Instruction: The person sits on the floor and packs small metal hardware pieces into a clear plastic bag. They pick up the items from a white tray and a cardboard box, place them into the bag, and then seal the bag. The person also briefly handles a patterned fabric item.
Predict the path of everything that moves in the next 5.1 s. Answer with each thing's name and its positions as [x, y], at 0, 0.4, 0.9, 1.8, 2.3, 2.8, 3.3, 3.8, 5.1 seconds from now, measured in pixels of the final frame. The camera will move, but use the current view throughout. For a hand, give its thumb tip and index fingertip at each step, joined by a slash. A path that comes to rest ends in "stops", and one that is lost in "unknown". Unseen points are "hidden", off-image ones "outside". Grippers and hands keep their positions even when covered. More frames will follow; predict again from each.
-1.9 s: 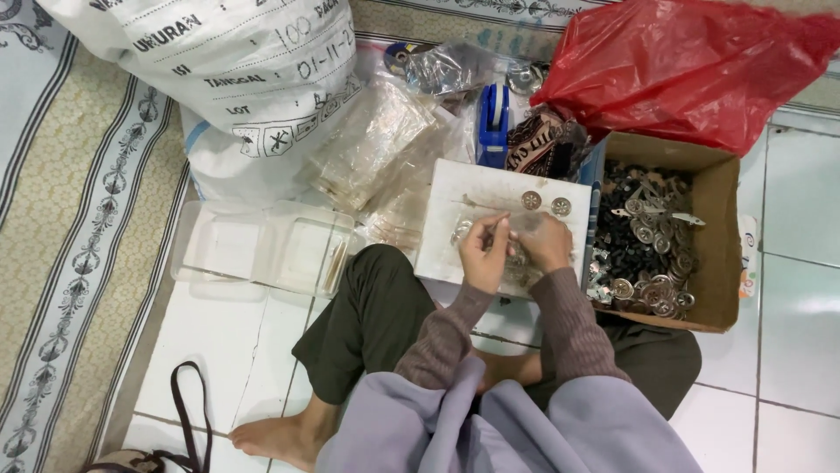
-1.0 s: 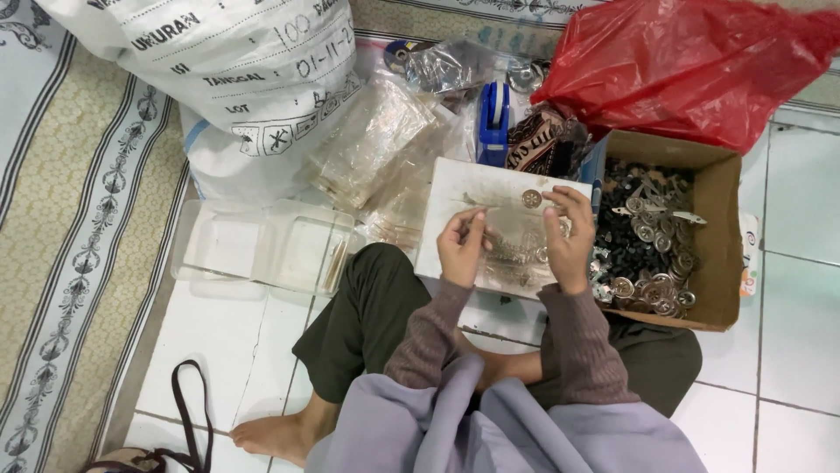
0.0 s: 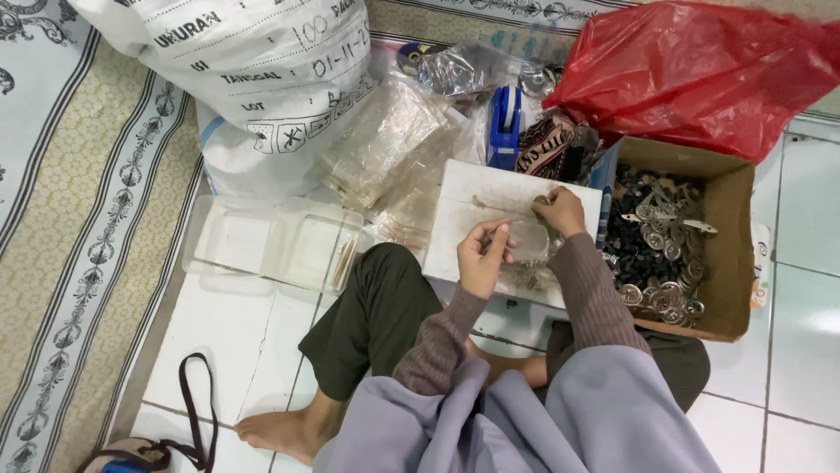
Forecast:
clear plastic bag: [525, 246] [531, 246] [523, 239] [530, 244] [527, 250] [519, 222] [539, 249] [529, 260] [545, 246]
round metal disc: hidden hidden [565, 246] [558, 223] [521, 230] hidden hidden hidden hidden
round metal disc: [556, 258] [556, 258] [556, 258] [556, 258] [557, 260] [557, 260] [558, 260] [556, 234] hidden
left hand: [504, 228]/[508, 222] [504, 225]/[507, 220] [487, 211]/[492, 204] [504, 213]/[508, 207] [505, 215]/[508, 209] [498, 185]/[504, 176] [532, 223]/[536, 218] [537, 227]/[541, 221] [534, 213]/[537, 207]
right hand: [535, 206]/[550, 201] [547, 212]/[565, 211] [564, 209]/[567, 210] [562, 227]/[570, 220] [526, 232]/[539, 221] [550, 273]/[564, 253] [549, 271]/[564, 253] [557, 243]/[577, 241] [592, 221]/[607, 216]

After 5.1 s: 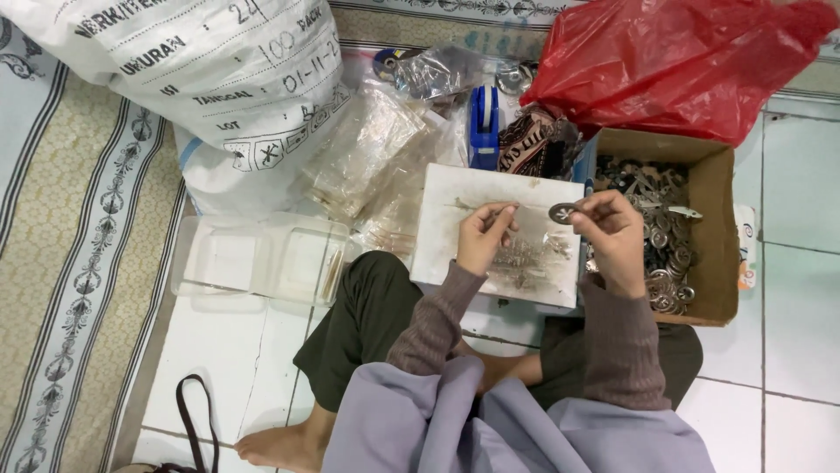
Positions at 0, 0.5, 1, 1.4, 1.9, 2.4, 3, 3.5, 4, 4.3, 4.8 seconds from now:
clear plastic bag: [525, 243] [523, 241] [539, 237] [606, 192] [593, 209] [589, 213] [554, 211] [545, 226] [514, 319] [493, 293] [472, 273]
left hand: [512, 211]/[515, 205] [501, 207]/[505, 200] [522, 208]/[532, 186] [523, 259]/[514, 227] [522, 270]/[519, 268] [530, 279]/[531, 282] [537, 279]/[540, 292] [553, 290]/[531, 266] [497, 298]/[508, 269] [525, 283]/[515, 265] [536, 288]/[520, 266]
right hand: [567, 216]/[581, 210] [538, 222]/[545, 213] [522, 244]/[527, 216] [572, 221]/[554, 221] [588, 245]/[562, 217] [553, 261]/[575, 222] [565, 250]/[553, 249] [541, 280]/[551, 260] [560, 280]/[567, 249] [559, 273]/[566, 250] [562, 268]/[569, 252]

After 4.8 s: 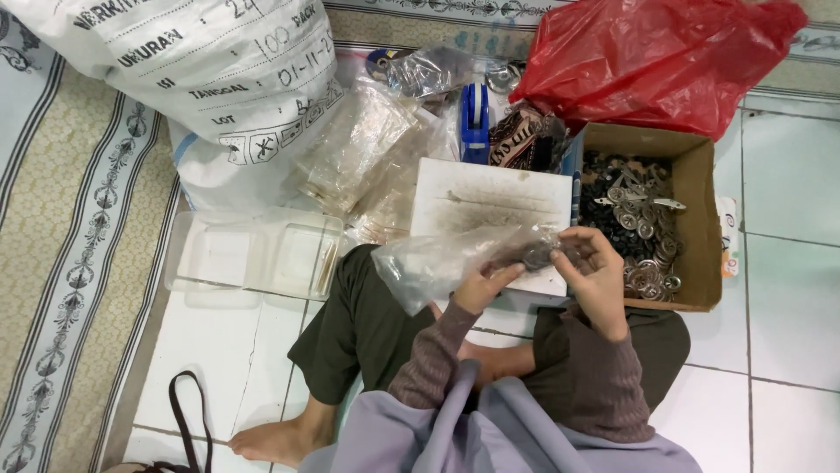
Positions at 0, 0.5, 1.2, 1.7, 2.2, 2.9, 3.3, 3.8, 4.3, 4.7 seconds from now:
clear plastic bag: [466, 260] [526, 205] [512, 217] [519, 243] [516, 248] [520, 252] [518, 253] [516, 255] [521, 254] [524, 255]
left hand: [528, 274]/[513, 254] [520, 261]/[514, 249] [512, 250]/[502, 229] [507, 240]/[503, 233] [494, 239]/[493, 228] [494, 246]/[500, 238] [485, 250]/[492, 240] [496, 245]/[498, 224] [494, 240]/[508, 233] [491, 248]/[507, 229]
right hand: [553, 251]/[560, 235] [539, 264]/[536, 242] [538, 251]/[524, 257] [544, 241]/[540, 231] [545, 240]/[540, 234] [553, 251]/[545, 247] [551, 253]/[552, 250] [546, 265]/[546, 261] [554, 267]/[554, 262] [563, 261]/[562, 255]

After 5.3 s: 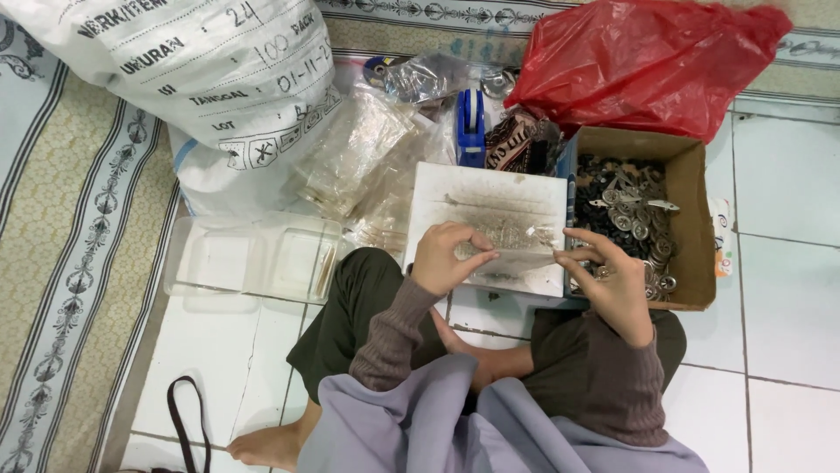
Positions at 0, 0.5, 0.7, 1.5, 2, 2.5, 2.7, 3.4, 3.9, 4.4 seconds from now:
clear plastic bag: [516, 256] [518, 245] [507, 242] [500, 234] [500, 232] [500, 237] [500, 239] [500, 239] [494, 239] [494, 242]
left hand: [494, 254]/[488, 250] [500, 231]/[496, 227] [493, 225]/[487, 219] [468, 209]/[472, 218] [484, 215]/[479, 190] [471, 217]/[479, 215] [475, 221]/[478, 215] [475, 222]/[480, 219] [477, 224]/[481, 214] [475, 222]/[483, 224]
right hand: [562, 262]/[564, 234] [562, 240]/[571, 202] [534, 236]/[533, 221] [540, 215]/[525, 215] [531, 214]/[534, 195] [539, 221]/[530, 222] [538, 227]/[526, 222] [531, 227]/[524, 226] [519, 232]/[515, 219] [517, 231]/[515, 236]

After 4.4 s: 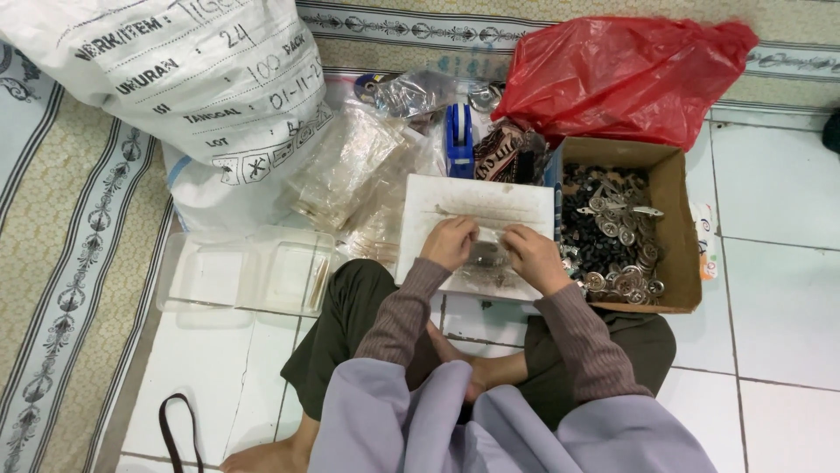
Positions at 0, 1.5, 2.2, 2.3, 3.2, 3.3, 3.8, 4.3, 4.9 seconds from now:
clear plastic bag: [487, 251] [489, 249] [490, 248] [490, 246] [484, 233] [488, 232] [494, 232] [493, 236] [503, 238]
left hand: [468, 232]/[475, 234] [482, 243]/[487, 229] [478, 265]/[482, 250] [475, 256]/[478, 245] [466, 241]/[457, 221] [466, 242]/[456, 222] [467, 255]/[459, 228] [470, 243]/[456, 222] [454, 253]/[443, 226]
right hand: [510, 240]/[508, 245] [490, 252]/[490, 225] [506, 234]/[500, 225] [506, 232]/[500, 223] [515, 221]/[507, 217] [523, 220]/[518, 211] [455, 246]/[449, 223] [506, 220]/[508, 196] [471, 261]/[463, 238]

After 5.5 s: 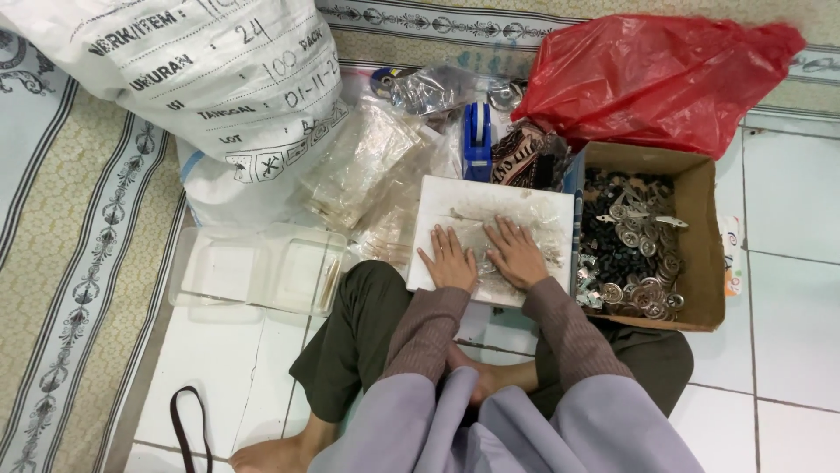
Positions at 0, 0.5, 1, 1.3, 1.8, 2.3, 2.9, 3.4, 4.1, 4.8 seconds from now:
clear plastic bag: [509, 242] [508, 241] [510, 247] [516, 247] [505, 251] [510, 253] [515, 256] stops
left hand: [471, 248]/[451, 229] [470, 249]/[452, 230] [475, 258]/[475, 241] [482, 262]/[477, 250] [479, 241]/[470, 224] [485, 223]/[488, 218] [484, 231]/[487, 237] [490, 232]/[490, 240] [490, 232]/[492, 234] [506, 237]/[507, 223]
right hand: [486, 251]/[483, 225] [541, 224]/[556, 204] [551, 240]/[559, 224] [555, 219]/[559, 211] [527, 218]/[524, 210] [543, 228]/[541, 224] [547, 220]/[545, 223] [555, 221]/[553, 224] [539, 230]/[543, 210] [547, 223]/[548, 216]

